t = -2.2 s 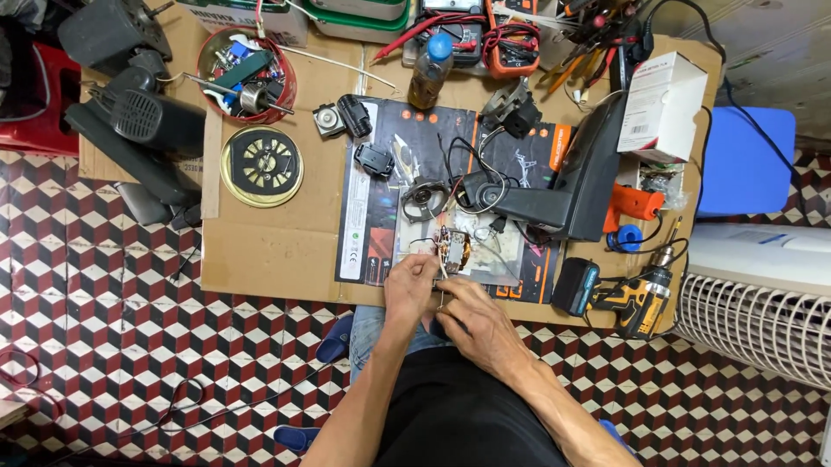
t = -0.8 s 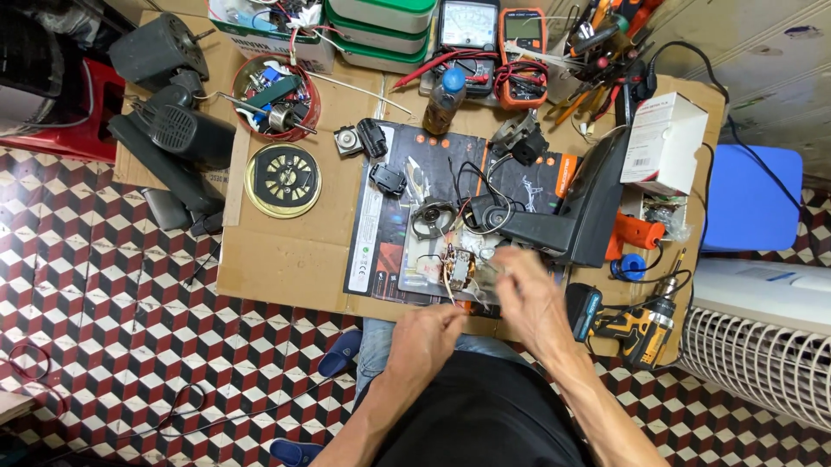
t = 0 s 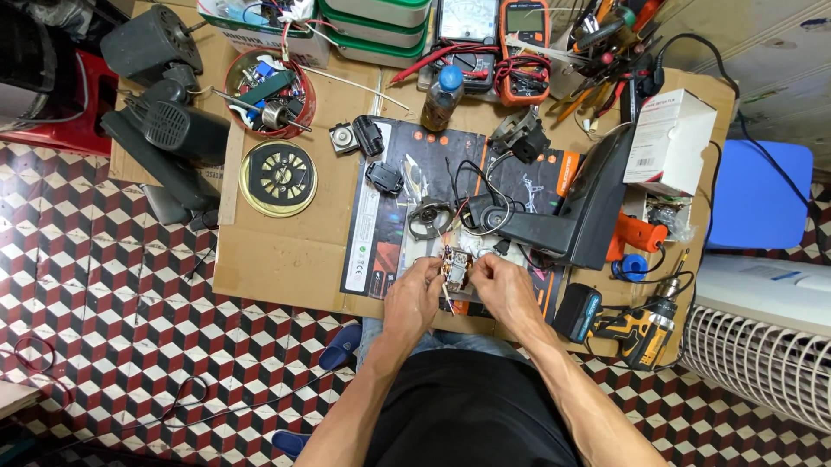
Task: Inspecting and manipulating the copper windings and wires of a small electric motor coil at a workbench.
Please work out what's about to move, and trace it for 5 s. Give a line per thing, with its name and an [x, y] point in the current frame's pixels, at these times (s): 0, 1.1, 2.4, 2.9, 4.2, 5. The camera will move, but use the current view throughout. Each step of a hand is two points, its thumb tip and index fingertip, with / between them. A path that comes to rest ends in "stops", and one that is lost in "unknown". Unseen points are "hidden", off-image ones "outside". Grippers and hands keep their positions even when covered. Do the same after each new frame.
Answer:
left hand: [440, 276]/[437, 261] [441, 269]/[434, 265] [442, 261]/[433, 265] stops
right hand: [478, 274]/[477, 278] [469, 268]/[472, 273] [462, 265]/[465, 267] [463, 265]/[466, 271] [463, 266]/[466, 271] [461, 267]/[460, 265]

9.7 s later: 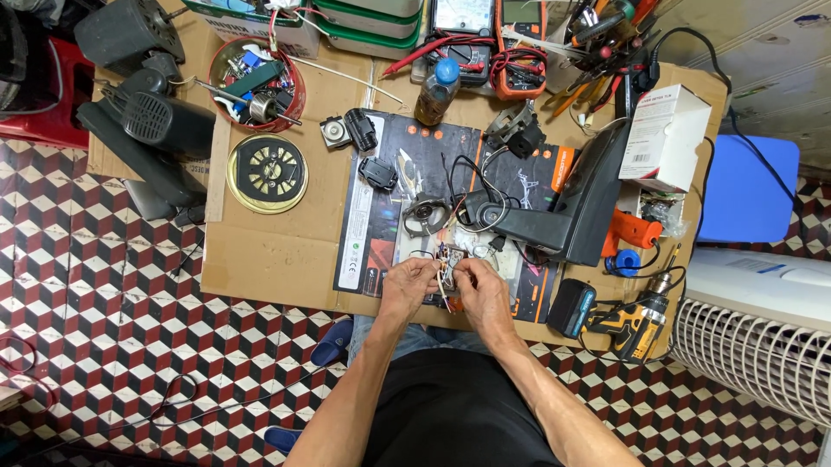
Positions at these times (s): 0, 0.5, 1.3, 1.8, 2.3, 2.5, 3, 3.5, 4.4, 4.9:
left hand: [437, 263]/[439, 268] [440, 272]/[435, 266] [442, 277]/[446, 282] [439, 276]/[443, 280] [431, 279]/[431, 277] stops
right hand: [460, 271]/[459, 266] [458, 271]/[459, 267] [462, 276]/[456, 282] [466, 276]/[462, 281] [477, 268]/[473, 277] [471, 275]/[467, 282] [468, 265]/[465, 271] stops

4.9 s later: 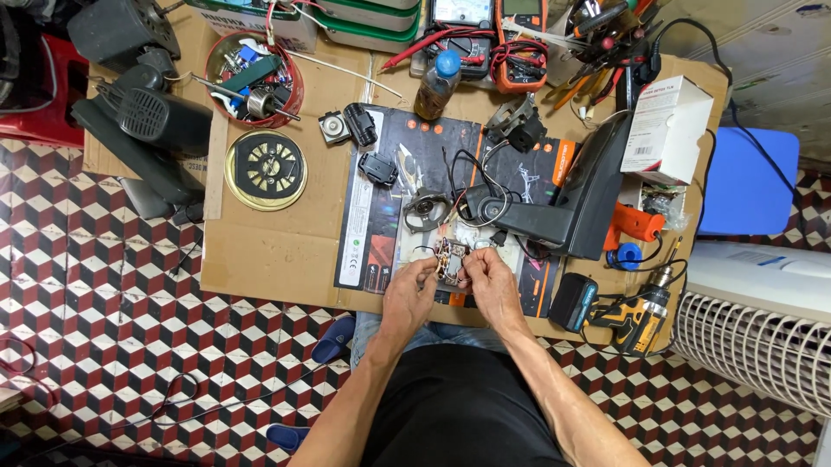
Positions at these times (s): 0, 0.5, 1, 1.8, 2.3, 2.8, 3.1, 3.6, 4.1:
left hand: [433, 276]/[433, 262] [447, 273]/[442, 262] [432, 259]/[428, 258] [433, 259]/[430, 260] [444, 259]/[438, 262] [446, 253]/[432, 255] [441, 248]/[435, 253] [443, 266]/[443, 263] [448, 265]/[448, 267]

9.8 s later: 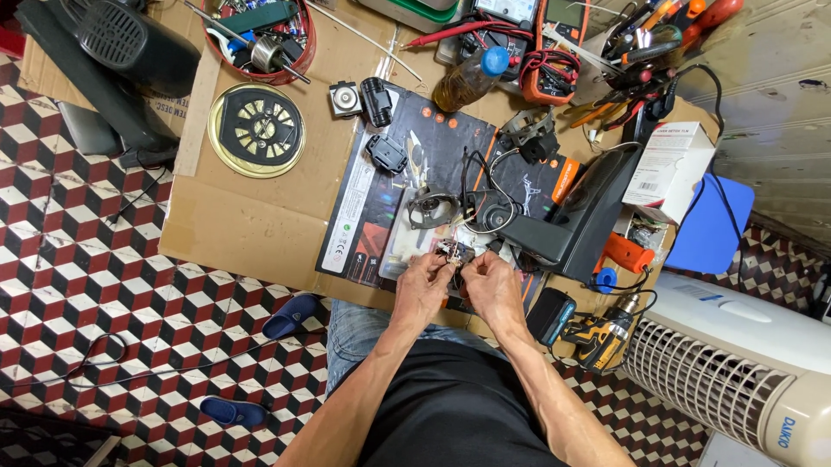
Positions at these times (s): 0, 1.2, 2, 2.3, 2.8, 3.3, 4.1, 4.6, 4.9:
left hand: [452, 268]/[446, 262] [449, 266]/[445, 259] [439, 262]/[439, 260] [438, 262]/[440, 263] [437, 262]/[439, 258] [435, 264]/[436, 254] [434, 258]/[440, 244] [431, 250]/[439, 230] [424, 253]/[429, 229]
right hand: [467, 266]/[469, 276] [464, 267]/[465, 276] [452, 265]/[457, 265] [453, 265]/[456, 267] [453, 266]/[454, 271] [456, 265]/[458, 272] [461, 261]/[462, 272] [456, 261]/[453, 270] [453, 269]/[446, 275]

